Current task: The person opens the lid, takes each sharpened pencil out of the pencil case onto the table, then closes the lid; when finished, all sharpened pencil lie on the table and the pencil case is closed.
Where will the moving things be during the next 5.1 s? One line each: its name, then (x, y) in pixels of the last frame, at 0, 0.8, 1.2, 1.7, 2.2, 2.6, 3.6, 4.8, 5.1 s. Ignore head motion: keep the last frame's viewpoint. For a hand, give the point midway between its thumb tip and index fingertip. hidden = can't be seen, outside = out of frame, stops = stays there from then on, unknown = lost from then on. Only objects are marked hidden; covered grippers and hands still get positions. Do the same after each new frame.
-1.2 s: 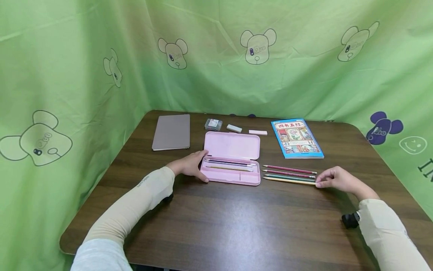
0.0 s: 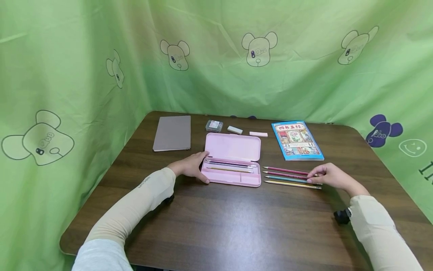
yellow pencil: (231, 170) (231, 170) (231, 170) (231, 170) (231, 170) (231, 170) (231, 170) (238, 168) (244, 168)
right hand: (313, 182) (297, 176) (288, 173) (278, 170) (268, 168) (260, 168) (256, 173) (264, 171) (270, 172)

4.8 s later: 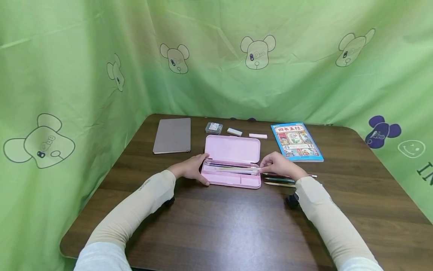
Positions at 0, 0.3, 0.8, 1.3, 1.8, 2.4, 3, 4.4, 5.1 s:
yellow pencil: (237, 169) (244, 169) (255, 171) (268, 172) (281, 175) (292, 186) (292, 189) stops
right hand: (264, 172) (269, 173) (281, 174) (294, 177) (309, 182) (324, 192) (321, 194) (297, 178) (274, 173)

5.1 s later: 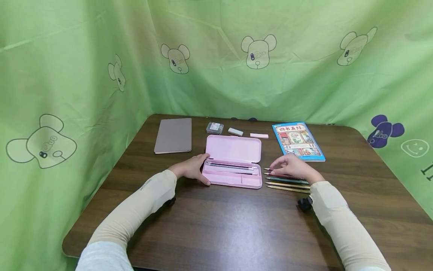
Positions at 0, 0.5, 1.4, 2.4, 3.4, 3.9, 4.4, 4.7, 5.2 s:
black pencil: (231, 172) (231, 172) (232, 172) (240, 169) (270, 174) (284, 184) (294, 194) (296, 197) (291, 195)
right hand: (275, 173) (264, 171) (257, 175) (269, 173) (300, 182) (316, 193) (327, 201) (328, 202) (324, 192)

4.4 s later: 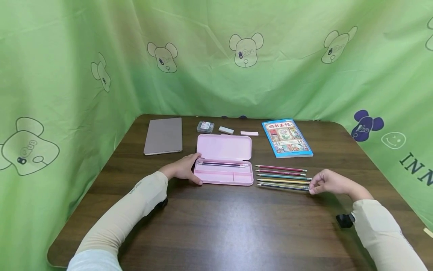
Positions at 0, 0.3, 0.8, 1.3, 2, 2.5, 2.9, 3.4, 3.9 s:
right hand: (316, 194) (316, 196) (313, 186) (299, 176) (278, 167) (262, 164) (252, 165) (246, 169) (246, 171)

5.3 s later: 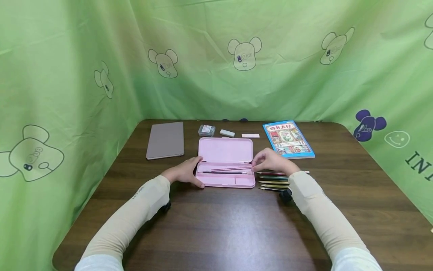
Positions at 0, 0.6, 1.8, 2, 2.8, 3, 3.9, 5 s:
red pencil: (232, 169) (247, 166) (279, 179) (282, 181) (286, 192) (287, 193) (277, 192) (277, 192)
right hand: (256, 171) (273, 170) (309, 187) (312, 190) (317, 199) (316, 197) (298, 183) (268, 172)

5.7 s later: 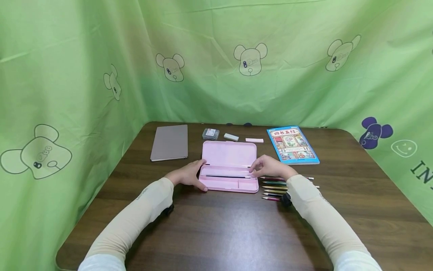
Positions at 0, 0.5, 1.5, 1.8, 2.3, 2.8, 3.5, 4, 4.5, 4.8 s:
dark blue pencil: (227, 177) (227, 177) (236, 170) (245, 168) (259, 170) (268, 173) (286, 185) (291, 194) (292, 199) (293, 203)
right hand: (254, 176) (251, 179) (262, 173) (272, 172) (286, 175) (297, 179) (316, 193) (323, 200) (327, 205) (327, 207)

